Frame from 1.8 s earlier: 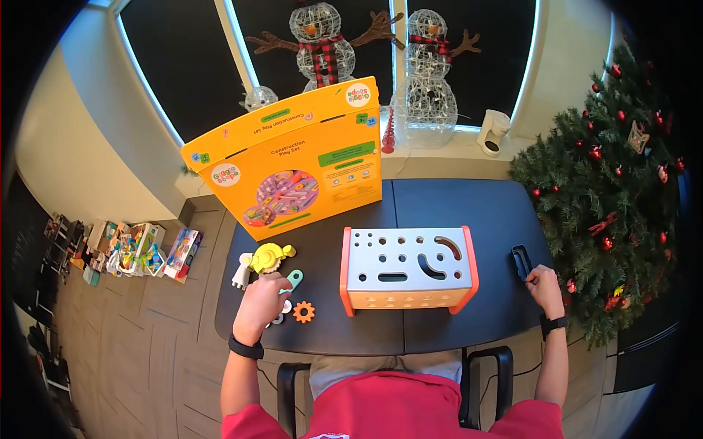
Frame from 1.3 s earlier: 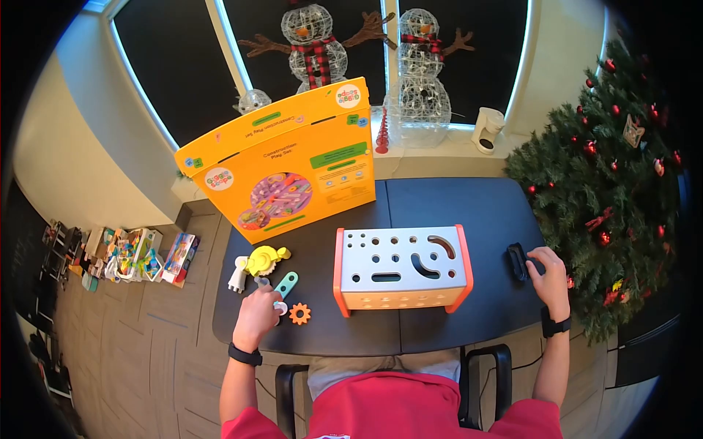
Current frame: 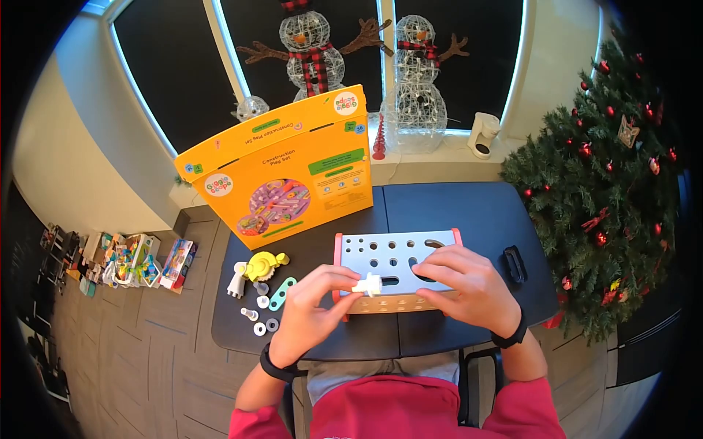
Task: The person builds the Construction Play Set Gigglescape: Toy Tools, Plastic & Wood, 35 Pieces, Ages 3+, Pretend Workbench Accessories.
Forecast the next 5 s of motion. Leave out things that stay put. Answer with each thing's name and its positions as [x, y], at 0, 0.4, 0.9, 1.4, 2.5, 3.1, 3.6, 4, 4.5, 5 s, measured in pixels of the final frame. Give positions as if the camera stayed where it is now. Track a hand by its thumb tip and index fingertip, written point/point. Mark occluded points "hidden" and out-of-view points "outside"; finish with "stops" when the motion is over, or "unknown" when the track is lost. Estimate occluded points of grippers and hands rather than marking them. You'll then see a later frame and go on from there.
wooden toy workbench with orange ends: [398, 272] [398, 272] [398, 272] [398, 272] [398, 272] [398, 272] [401, 271] [398, 258] [397, 245] [397, 246]
white toy bolt: [369, 285] [394, 289] [421, 272] [449, 270] stops
left hand: [358, 292]/[352, 280] [384, 294]/[382, 283] [373, 292]/[372, 277] [354, 290]/[347, 272] [356, 291]/[349, 273] [347, 276]/[334, 272] [346, 267]/[346, 272] [344, 269]/[344, 263] [347, 271]/[341, 247] [347, 272]/[342, 251]
right hand: [422, 289]/[420, 268] [410, 296]/[406, 280] [440, 273]/[430, 265] [464, 270]/[456, 269] [453, 278]/[454, 266] [447, 266]/[469, 262] [462, 276]/[450, 274] [461, 277]/[452, 271] [445, 273]/[456, 271] [465, 260]/[469, 258]

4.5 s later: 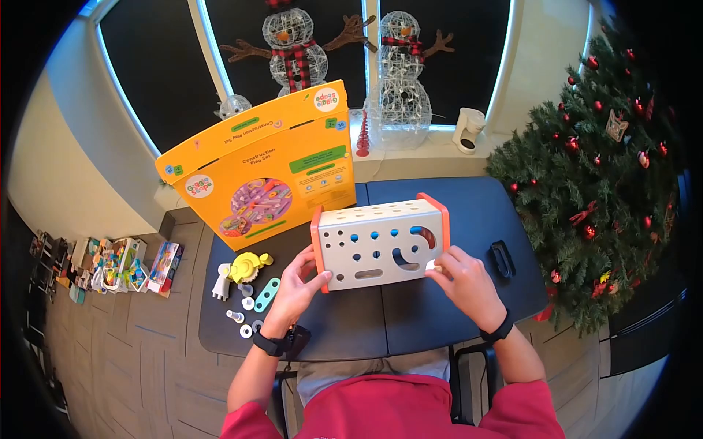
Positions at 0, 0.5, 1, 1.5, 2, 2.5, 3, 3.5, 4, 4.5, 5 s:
right hand: [430, 271]/[442, 268] [451, 257]/[454, 255] [439, 280]/[433, 270] [431, 271]/[445, 274] [437, 278]/[437, 272] [432, 272]/[441, 269] [438, 270]/[445, 269] [433, 279]/[433, 274] [434, 280]/[433, 274] [432, 279]/[435, 270] [430, 270]/[445, 273]

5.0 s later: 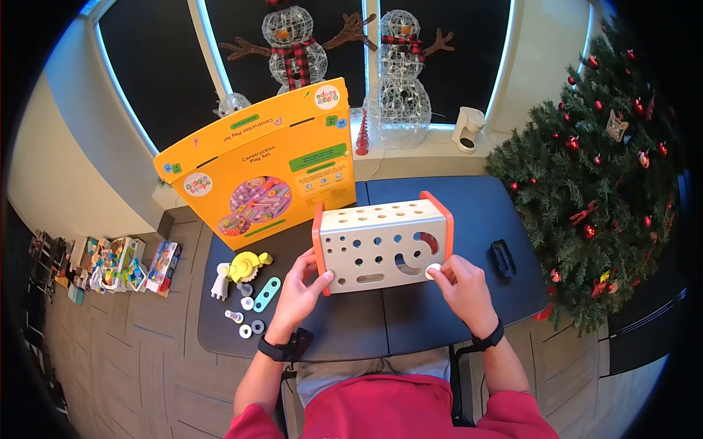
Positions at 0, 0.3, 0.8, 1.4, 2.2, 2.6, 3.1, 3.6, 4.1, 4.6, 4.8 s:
white toy bolt: [434, 271] [433, 270] [432, 270] [431, 270] [432, 270] [431, 269] [431, 269] [431, 268] [432, 264] [431, 257] [432, 258]
left hand: [332, 273]/[326, 254] [331, 272]/[326, 253] [331, 272]/[326, 253] [331, 272]/[325, 253] [331, 272]/[324, 252] [331, 271]/[324, 251] [331, 270]/[324, 251] [331, 270]/[323, 250] [330, 264]/[323, 246] [328, 257]/[323, 245] [327, 256]/[324, 246]
right hand: [432, 270]/[446, 272] [438, 268]/[446, 267] [431, 272]/[441, 270] [437, 277]/[435, 273] [438, 268]/[447, 273] [433, 278]/[432, 271] [431, 275]/[438, 267] [429, 272]/[440, 268] [442, 266]/[459, 249] [435, 270]/[440, 232] [438, 269]/[441, 231]

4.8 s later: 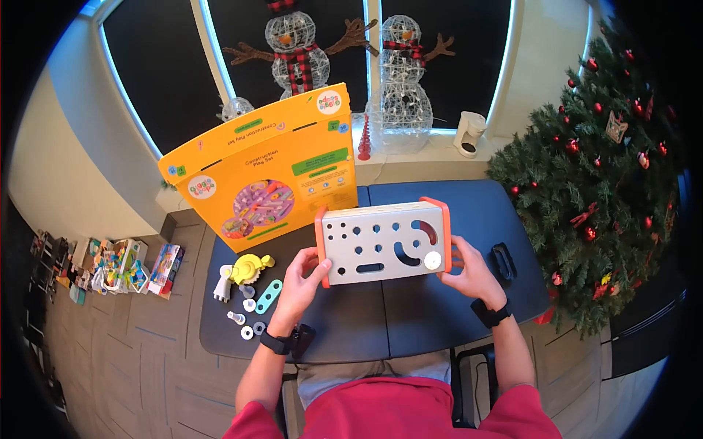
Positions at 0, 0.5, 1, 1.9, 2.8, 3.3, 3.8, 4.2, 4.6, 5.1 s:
wooden toy workbench with orange ends: [383, 243] [386, 259] [385, 261] [384, 260] [386, 261] [390, 266] [392, 266] [392, 262] stops
white toy bolt: [433, 260] [436, 263] [434, 260] [433, 259] [434, 246] [437, 232] [429, 221] [423, 216] [420, 214] hidden
left hand: [329, 258]/[326, 249] [325, 260]/[327, 258] [320, 261]/[324, 259] [321, 286]/[326, 275] [319, 286]/[327, 268] [326, 305]/[328, 273] [328, 292]/[332, 274] [325, 273]/[336, 272] [323, 264]/[336, 270] [322, 256]/[336, 267]
right hand: [439, 271]/[441, 234] [446, 280]/[446, 251] [446, 280]/[444, 252] [441, 296]/[438, 258] [445, 294]/[441, 256] [456, 286]/[447, 257] [457, 263]/[453, 267] [458, 240]/[453, 258] [454, 232]/[455, 258] [454, 218]/[456, 221]

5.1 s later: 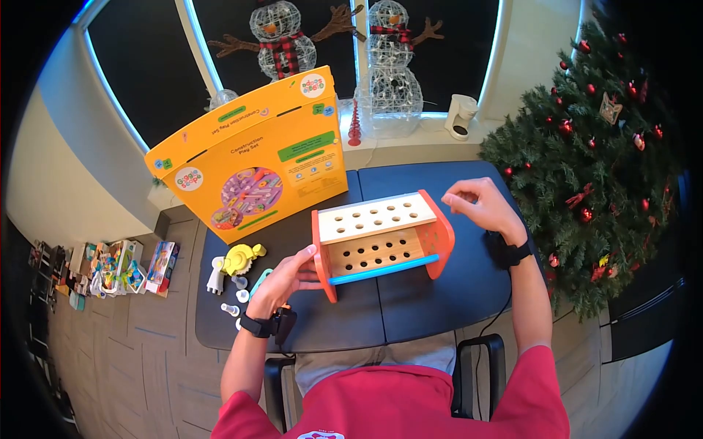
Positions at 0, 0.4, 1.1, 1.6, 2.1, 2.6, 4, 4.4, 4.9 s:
white toy bolt: [243, 295] [243, 295] [243, 295] [243, 295] [243, 282] [285, 252] hidden hidden hidden
left hand: [311, 242]/[327, 253] [311, 238]/[325, 249] [232, 271]/[230, 268] [240, 299]/[235, 294] [241, 284]/[236, 278] [281, 249]/[277, 247] [322, 249]/[318, 241] [312, 250]/[313, 236] [281, 262]/[281, 243]
right hand: [445, 198]/[448, 200] [410, 221]/[409, 226] [372, 249]/[370, 247] [363, 271]/[362, 263] stops

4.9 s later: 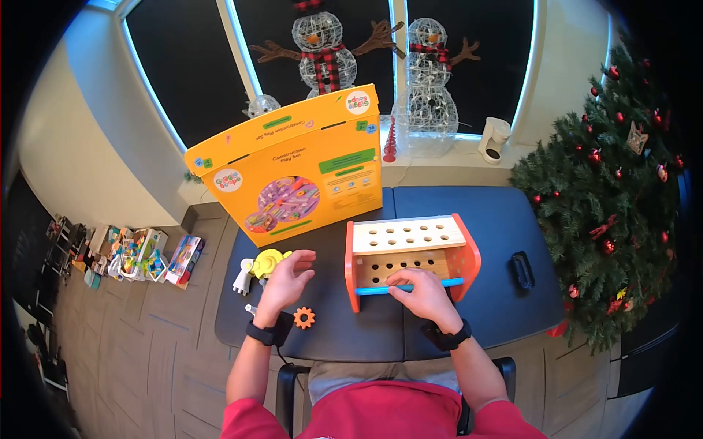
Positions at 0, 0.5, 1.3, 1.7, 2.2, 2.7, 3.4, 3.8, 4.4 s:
white toy nut: [264, 326] [264, 326] [263, 319] [294, 294] [354, 301] [374, 310] [381, 269] [381, 256] hidden
left hand: [311, 271]/[313, 252] [265, 315]/[266, 302] [259, 319]/[261, 315] [295, 301]/[291, 288] [356, 304]/[353, 292] [347, 282]/[331, 258] [364, 289]/[355, 253] stops
right hand: [391, 288]/[390, 281] [391, 287]/[391, 281] [392, 288]/[391, 281] [380, 291]/[379, 282] [358, 310]/[353, 293] [378, 303]/[370, 303] [388, 269]/[374, 263] [389, 254]/[380, 248] [368, 259]/[366, 250]

